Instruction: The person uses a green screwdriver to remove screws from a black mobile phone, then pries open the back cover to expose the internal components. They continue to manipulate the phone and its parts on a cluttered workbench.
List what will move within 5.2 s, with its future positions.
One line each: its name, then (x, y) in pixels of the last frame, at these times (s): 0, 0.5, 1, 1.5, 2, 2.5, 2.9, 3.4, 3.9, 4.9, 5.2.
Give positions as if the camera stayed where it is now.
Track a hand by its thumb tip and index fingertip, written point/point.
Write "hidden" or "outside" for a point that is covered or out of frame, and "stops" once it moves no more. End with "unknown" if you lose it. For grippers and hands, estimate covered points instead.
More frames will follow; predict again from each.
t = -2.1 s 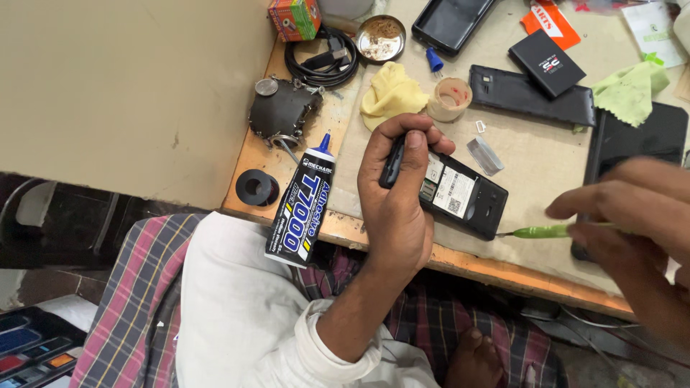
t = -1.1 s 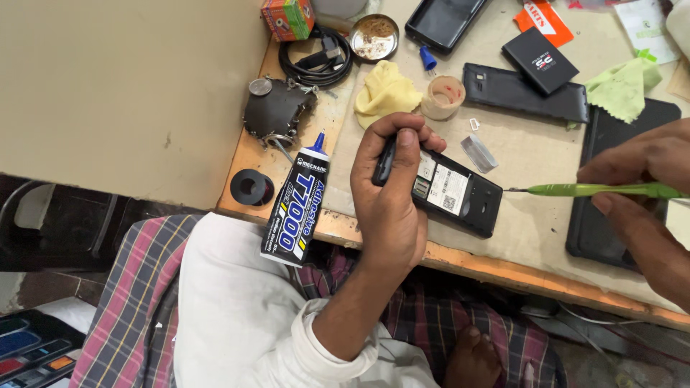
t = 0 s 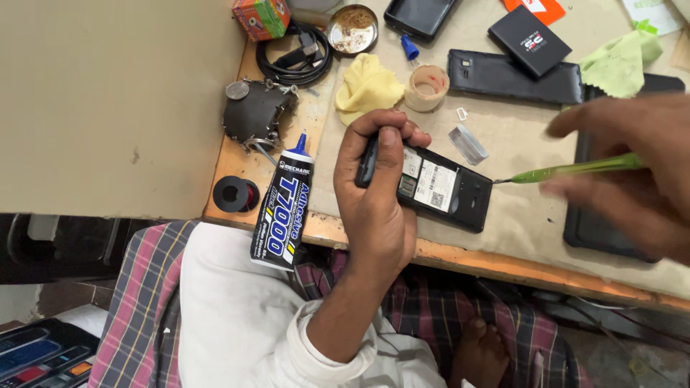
black mobile phone: (427, 181) (416, 184) (421, 187) (417, 187) stops
green screwdriver: (577, 169) (519, 170) (526, 181) (528, 205) (529, 195) (555, 200) (547, 186) (549, 175) (563, 169) (560, 185) (562, 189)
black phone rear housing frame: (441, 186) (430, 189) (434, 191) (428, 190) stops
left hand: (391, 132)/(399, 120) (382, 132)/(390, 122) (395, 138)/(406, 131) (394, 149)/(410, 154) (381, 149)/(398, 150) (391, 150)/(407, 154) (381, 147)/(394, 143) (366, 148)/(383, 143) (368, 148)/(382, 136) stops
right hand: (546, 175)/(551, 160) (531, 180)/(551, 169) (537, 179)/(569, 201) (553, 209)/(544, 188) (542, 187)/(568, 203) (536, 217)/(545, 201) (545, 164)/(548, 151) (532, 166)/(526, 157) (561, 178)/(555, 166) (547, 180)/(548, 166) (545, 198)/(542, 185)

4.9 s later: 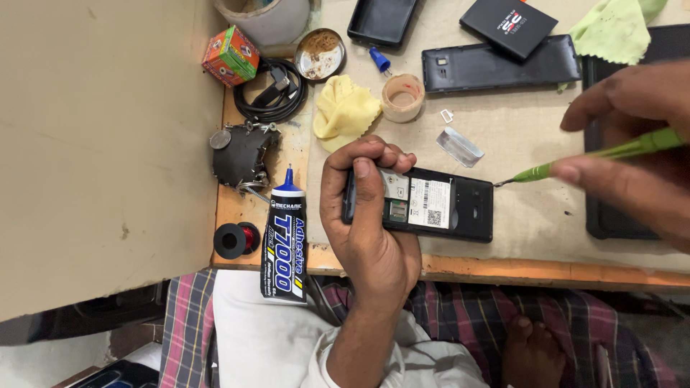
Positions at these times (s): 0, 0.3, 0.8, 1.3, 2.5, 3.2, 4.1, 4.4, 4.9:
black mobile phone: (419, 202) (419, 201) (406, 198) (421, 154) (394, 112) (412, 135) (435, 128) (430, 130) (384, 110)
green screwdriver: (591, 160) (594, 164) (592, 136) (562, 153) (520, 176) (556, 160) (554, 130) (560, 144) (539, 133)
black phone rear housing frame: (433, 204) (433, 203) (421, 201) (418, 157) (406, 121) (419, 145) (441, 139) (435, 141) (392, 121)
left hand: (365, 166)/(377, 150) (363, 167)/(375, 151) (351, 154)/(361, 140) (457, 112)/(485, 107) (275, 44)/(340, 35) (391, 29)/(418, 38) (483, 59)/(468, 30) (449, 38)/(467, 31) (277, 1)/(381, 3)
right hand: (575, 156)/(573, 141) (576, 176)/(570, 162) (602, 140)/(595, 123) (596, 178)/(562, 142) (529, 195)/(490, 151) (567, 169)/(527, 154) (582, 147)/(556, 120) (573, 166)/(552, 132) (512, 146)/(521, 110)

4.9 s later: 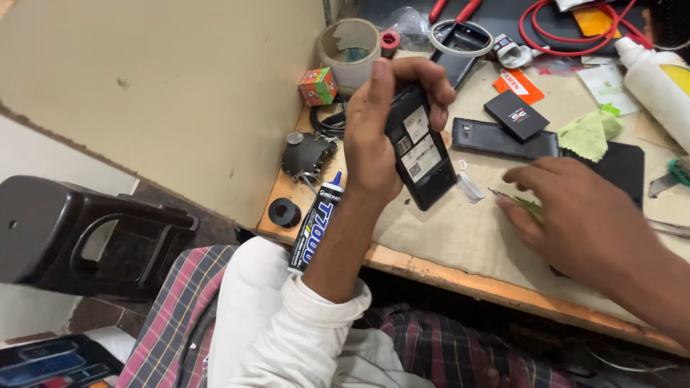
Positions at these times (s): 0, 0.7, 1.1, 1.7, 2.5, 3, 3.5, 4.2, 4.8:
black mobile phone: (419, 149) (425, 177) (423, 177) (424, 183) (427, 188) (419, 168) (410, 147) (433, 188) (435, 189)
green screwdriver: (525, 205) (516, 256) hidden hidden (493, 356) (551, 250) (483, 173) stops
thin metal pry blade: (470, 186) (468, 175) (493, 187) (489, 250) (489, 250) (489, 250) (489, 250) (481, 177) (452, 170)
black phone rear housing frame: (423, 157) (432, 186) (430, 185) (430, 191) (433, 198) (425, 178) (416, 156) (439, 196) (440, 196)
left hand: (373, 66)/(435, 84) (344, 115)/(419, 117) (345, 120)/(413, 120) (365, 125)/(425, 144) (376, 121)/(430, 133) (559, 132)/(506, 137) (332, 61)/(416, 78) (362, 130)/(424, 134) (368, 136)/(426, 138)
right hand: (502, 206)/(513, 182) (483, 189)/(491, 188) (503, 194)/(510, 177) (413, 363)/(408, 321) outside/(499, 344) (548, 262)/(546, 235) (506, 231)/(509, 202) (494, 192)/(494, 174) (474, 184)/(473, 167)

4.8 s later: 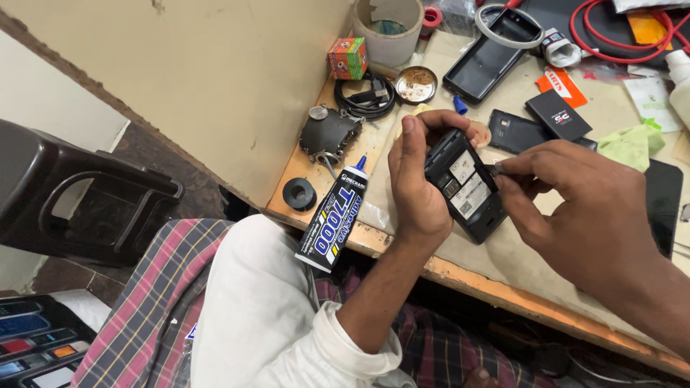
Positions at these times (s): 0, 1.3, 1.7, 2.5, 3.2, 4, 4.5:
thin metal pry blade: (493, 169) (500, 167) (511, 205) (506, 205) (505, 205) (502, 214) (504, 204)
left hand: (401, 121)/(462, 131) (403, 113)/(466, 130) (398, 113)/(456, 132) (394, 113)/(455, 133) (393, 116)/(456, 133) (386, 123)/(465, 146) (386, 113)/(467, 136)
right hand: (506, 186)/(507, 168) (511, 182)/(504, 168) (520, 216)/(523, 203) (516, 221)/(517, 208) (514, 225)/(519, 213) (505, 232)/(513, 224) (510, 219)/(509, 211)

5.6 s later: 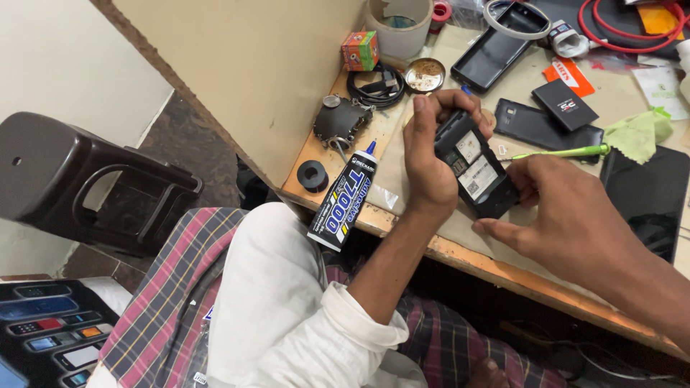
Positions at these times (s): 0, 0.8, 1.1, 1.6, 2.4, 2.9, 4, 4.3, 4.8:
black mobile phone: (474, 167) (472, 165) (468, 168) (478, 172) (510, 195) (534, 176) (477, 197) (475, 196) (470, 196)
black phone rear housing frame: (480, 175) (481, 161) (499, 147) (577, 146) (538, 129) stops
left hand: (411, 100)/(467, 115) (408, 98)/(465, 111) (403, 98)/(464, 101) (414, 94)/(478, 95) (430, 121)/(490, 135) (482, 153)/(491, 122) (477, 159)/(506, 160) (458, 149)/(499, 161) (448, 147)/(493, 161)
right hand: (482, 231)/(520, 185) (488, 223)/(533, 176) (521, 214)/(549, 160) (600, 200)/(630, 159) (512, 257)/(536, 170) (534, 253)/(571, 170) (683, 260)/(684, 241) (538, 211)/(542, 192) outside

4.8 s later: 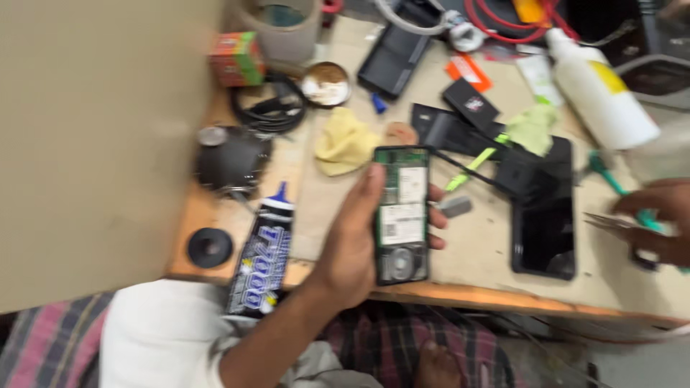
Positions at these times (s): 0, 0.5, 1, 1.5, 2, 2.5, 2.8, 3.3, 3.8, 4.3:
black mobile phone: (402, 216) (402, 211) (410, 213) (415, 211) (423, 223) (425, 222) (425, 220) (428, 218) (437, 226) (442, 231)
metal tweezers: (615, 224) (596, 219) (483, 171) (468, 154) (484, 163) (510, 164) (460, 157) (457, 162) (484, 157) (487, 176)
left hand: (370, 167)/(416, 172) (376, 158)/(418, 165) (387, 166)/(425, 145) (398, 169)/(433, 145) (412, 181)/(448, 161) (414, 180)/(449, 167) (411, 174)/(445, 153) (420, 174)/(448, 144) (433, 192)/(464, 165) (447, 205)/(470, 180)
right hand: (609, 234)/(606, 213) (578, 213)/(575, 195) (507, 185)/(497, 164) (483, 159)/(483, 152) (496, 164)/(494, 145) (519, 162)/(523, 152) (486, 171)/(485, 146) (470, 173)/(473, 164) (504, 157)/(496, 141) (499, 190)/(482, 168)

